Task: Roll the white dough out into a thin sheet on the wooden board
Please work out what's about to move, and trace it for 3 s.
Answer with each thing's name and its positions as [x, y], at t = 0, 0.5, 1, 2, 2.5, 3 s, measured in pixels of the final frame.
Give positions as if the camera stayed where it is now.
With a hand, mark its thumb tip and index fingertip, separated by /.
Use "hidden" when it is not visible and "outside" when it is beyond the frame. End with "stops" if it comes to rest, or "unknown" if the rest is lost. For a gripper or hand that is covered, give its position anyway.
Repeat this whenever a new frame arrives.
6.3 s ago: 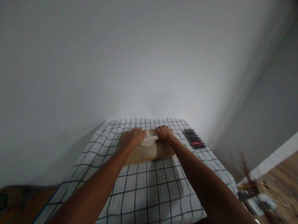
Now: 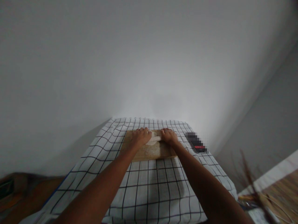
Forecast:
light wooden rolling pin: [154, 139] [154, 139] [155, 139] [156, 142] [155, 147] [149, 152]
right hand: [163, 132]/[162, 133] [163, 131]/[162, 133] [163, 133]/[162, 134] [164, 138]/[164, 139] [161, 150]/[167, 145] [157, 158]/[164, 149]

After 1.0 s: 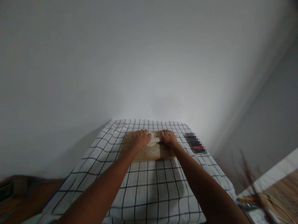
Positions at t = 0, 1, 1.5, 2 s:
light wooden rolling pin: [154, 140] [155, 143] [154, 148] [149, 153]
right hand: [162, 134]/[162, 135] [164, 139]/[163, 140] [160, 151]/[166, 146] [156, 159]/[163, 150]

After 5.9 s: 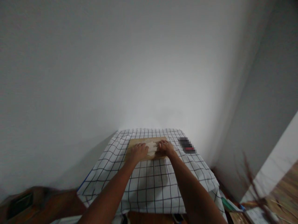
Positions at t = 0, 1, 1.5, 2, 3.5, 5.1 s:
left hand: [147, 149]/[146, 148] [147, 148]/[147, 146] [147, 143]/[147, 141] [147, 140]/[146, 141] [145, 144]/[144, 144] [146, 137]/[145, 139]
right hand: [160, 146]/[160, 146] [159, 145]/[159, 146] [159, 143]/[159, 143] [160, 141]/[159, 141] [160, 146]/[160, 146] [160, 139]/[159, 140]

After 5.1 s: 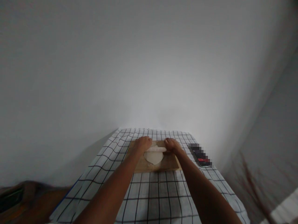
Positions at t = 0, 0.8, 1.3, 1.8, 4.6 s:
light wooden rolling pin: [156, 149] [155, 147] [155, 147] [155, 147] [156, 156]
left hand: [150, 139]/[148, 141] [149, 134]/[147, 138] [150, 134]/[147, 138] [150, 136]/[147, 139] [150, 155]/[150, 152]
right hand: [166, 143]/[165, 143] [164, 136]/[166, 137] [164, 136]/[166, 137] [165, 139]/[165, 139] [169, 153]/[169, 155]

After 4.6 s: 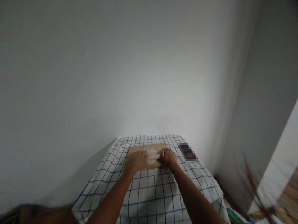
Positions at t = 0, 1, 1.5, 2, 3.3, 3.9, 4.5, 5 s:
light wooden rolling pin: [152, 157] [153, 151] stops
left hand: [146, 157]/[147, 154] [148, 143]/[146, 145] [148, 145]/[147, 146] [148, 149]/[147, 148] [149, 150]/[148, 149] [149, 145]/[148, 147] [149, 145]/[147, 146] [148, 149]/[147, 149]

